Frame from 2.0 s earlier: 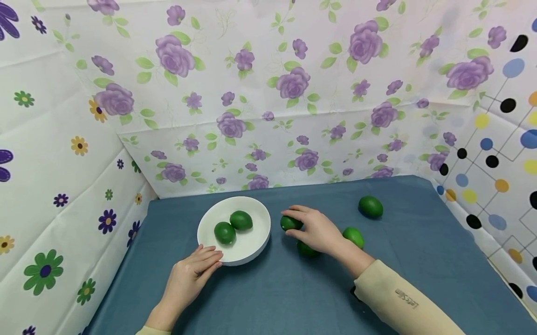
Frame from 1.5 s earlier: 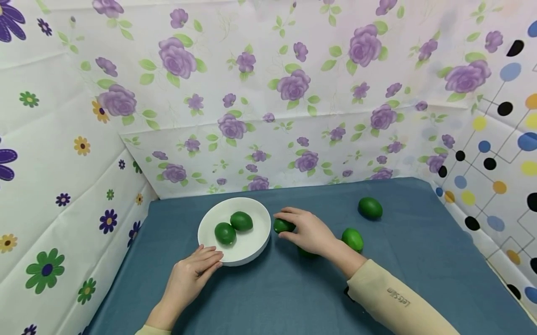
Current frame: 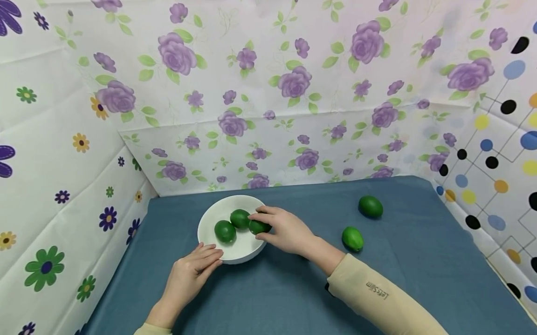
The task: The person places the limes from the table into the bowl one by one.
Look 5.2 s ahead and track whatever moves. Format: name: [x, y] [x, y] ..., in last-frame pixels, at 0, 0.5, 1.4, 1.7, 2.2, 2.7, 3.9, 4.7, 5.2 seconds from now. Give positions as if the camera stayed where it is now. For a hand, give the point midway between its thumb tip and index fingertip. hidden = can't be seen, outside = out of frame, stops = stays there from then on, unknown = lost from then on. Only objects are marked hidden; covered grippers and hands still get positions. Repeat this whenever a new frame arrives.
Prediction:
dark green lime: [259, 226] [252, 232] [242, 242] stops
right hand: [250, 226] [242, 233] [234, 242] [233, 245] [232, 246] [231, 247] [232, 242] [234, 242] [239, 242]

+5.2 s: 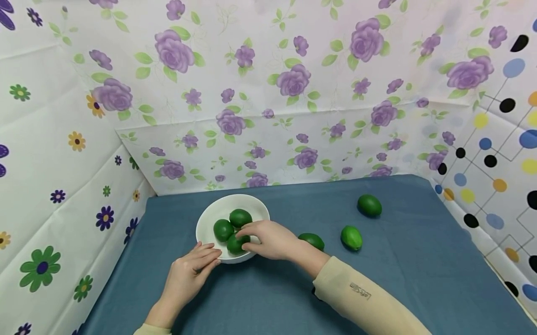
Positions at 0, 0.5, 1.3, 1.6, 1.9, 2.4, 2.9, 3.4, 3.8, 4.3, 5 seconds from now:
right hand: [237, 241] [244, 242] [255, 238] [258, 235] [263, 235] [272, 235] [282, 237] [292, 235] [298, 237] [297, 240] [297, 242]

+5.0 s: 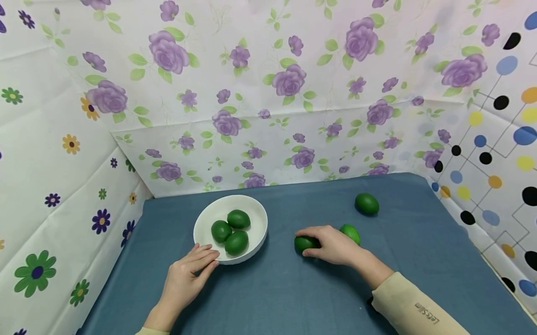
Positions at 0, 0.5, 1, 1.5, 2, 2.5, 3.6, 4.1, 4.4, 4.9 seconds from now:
dark green lime: [307, 244] [307, 244] hidden hidden hidden [307, 244] [300, 230] [296, 227] [293, 227] [288, 228]

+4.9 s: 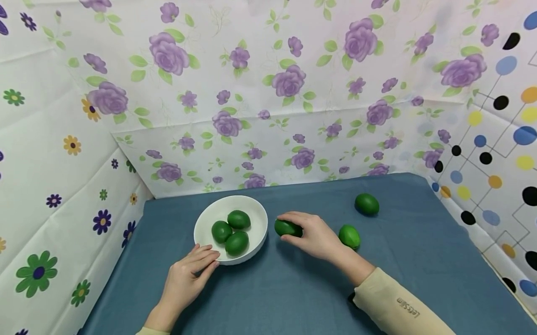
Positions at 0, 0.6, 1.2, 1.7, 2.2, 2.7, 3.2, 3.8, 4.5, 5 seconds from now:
dark green lime: [288, 228] [283, 230] [279, 232] [276, 230] [274, 229] [273, 229] [271, 228] [266, 228] [259, 228] [254, 229]
right hand: [275, 227] [270, 229] [266, 231] [265, 230] [263, 230] [262, 229] [260, 228] [256, 228] [248, 228] [243, 229]

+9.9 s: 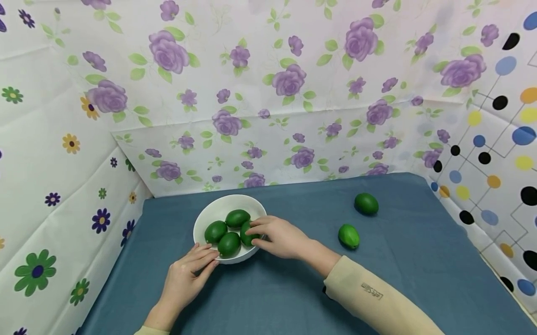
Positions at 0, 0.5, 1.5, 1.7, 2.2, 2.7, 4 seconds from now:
right hand: [247, 237] [257, 234] [289, 235] [293, 235] [299, 235] [306, 235] [329, 235]

